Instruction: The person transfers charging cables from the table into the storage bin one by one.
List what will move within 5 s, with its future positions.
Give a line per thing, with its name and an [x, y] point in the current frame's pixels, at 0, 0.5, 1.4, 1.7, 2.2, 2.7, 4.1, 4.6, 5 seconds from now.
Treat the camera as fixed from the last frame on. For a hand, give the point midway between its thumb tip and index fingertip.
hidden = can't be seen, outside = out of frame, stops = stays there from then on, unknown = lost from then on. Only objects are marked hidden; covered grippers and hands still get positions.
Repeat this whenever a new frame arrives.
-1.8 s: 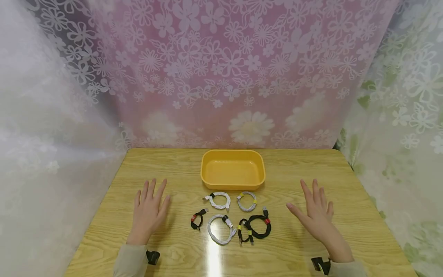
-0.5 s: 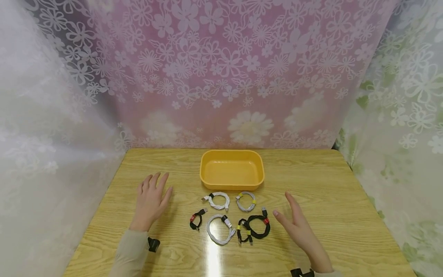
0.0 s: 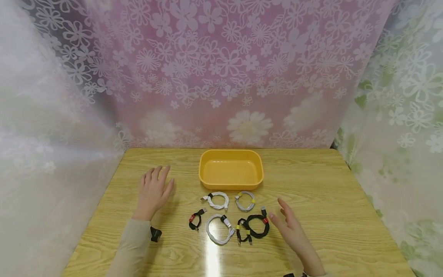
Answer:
left hand: [177, 173] [182, 168] [200, 161] [205, 162] [205, 164] stops
right hand: [279, 204] [274, 210] [270, 213] [271, 214] [270, 215] [269, 216] [270, 221] [271, 222] [273, 222]

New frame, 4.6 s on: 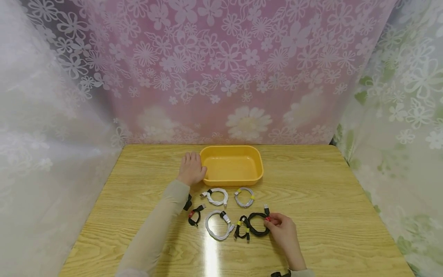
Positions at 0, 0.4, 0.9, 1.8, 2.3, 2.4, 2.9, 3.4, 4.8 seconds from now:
large black coiled cable with red tie: [259, 224] [260, 224] [261, 219] [260, 211] [257, 204] [256, 202] [252, 195] [248, 186] [236, 168]
right hand: [271, 218] [273, 218] [274, 213] [273, 206] [270, 199] [269, 197] [266, 190] [261, 182] [248, 164]

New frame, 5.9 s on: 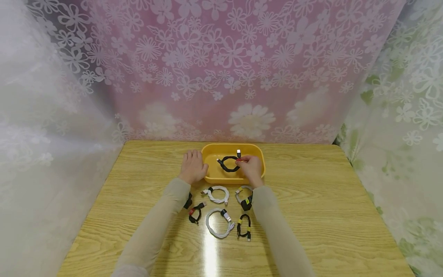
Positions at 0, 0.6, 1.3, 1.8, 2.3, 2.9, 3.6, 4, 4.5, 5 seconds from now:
right hand: [241, 161] [240, 162] [240, 164] [240, 162] [239, 159] [239, 156] [247, 173] [250, 185] [255, 190] [256, 192]

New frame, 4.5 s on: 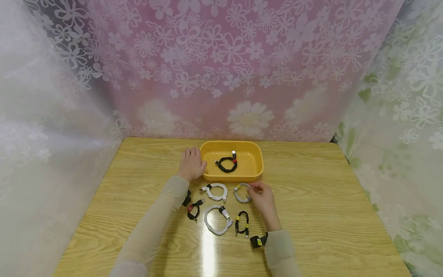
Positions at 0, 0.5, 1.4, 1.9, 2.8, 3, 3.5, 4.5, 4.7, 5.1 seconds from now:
grey coiled cable with yellow ties: [243, 193] [243, 193] [245, 197] [246, 197] [246, 195] [246, 190] [246, 173] [239, 158] stops
right hand: [253, 187] [254, 189] [255, 194] [257, 193] [256, 192] [256, 187] [256, 171] [249, 155] stops

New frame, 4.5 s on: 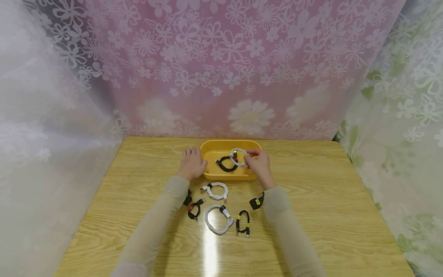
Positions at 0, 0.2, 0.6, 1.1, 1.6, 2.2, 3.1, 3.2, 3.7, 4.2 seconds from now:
right hand: [250, 154] [249, 155] [248, 155] [247, 156] [248, 160] [248, 160] [246, 155] [246, 155] [246, 155] [241, 165]

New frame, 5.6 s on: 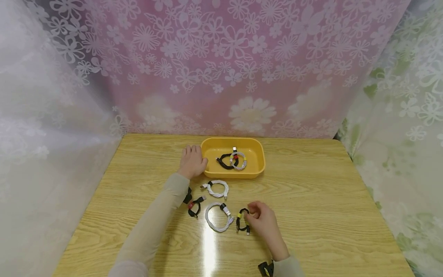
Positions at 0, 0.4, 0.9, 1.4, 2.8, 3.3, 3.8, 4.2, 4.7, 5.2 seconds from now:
small black cable with yellow ties: [243, 220] [243, 220] [244, 220] [244, 218] [244, 201] [245, 186] [243, 170] [238, 162] [232, 156] [229, 159]
right hand: [250, 210] [250, 212] [250, 213] [250, 211] [251, 193] [252, 179] [250, 164] [244, 155] [237, 150] [235, 153]

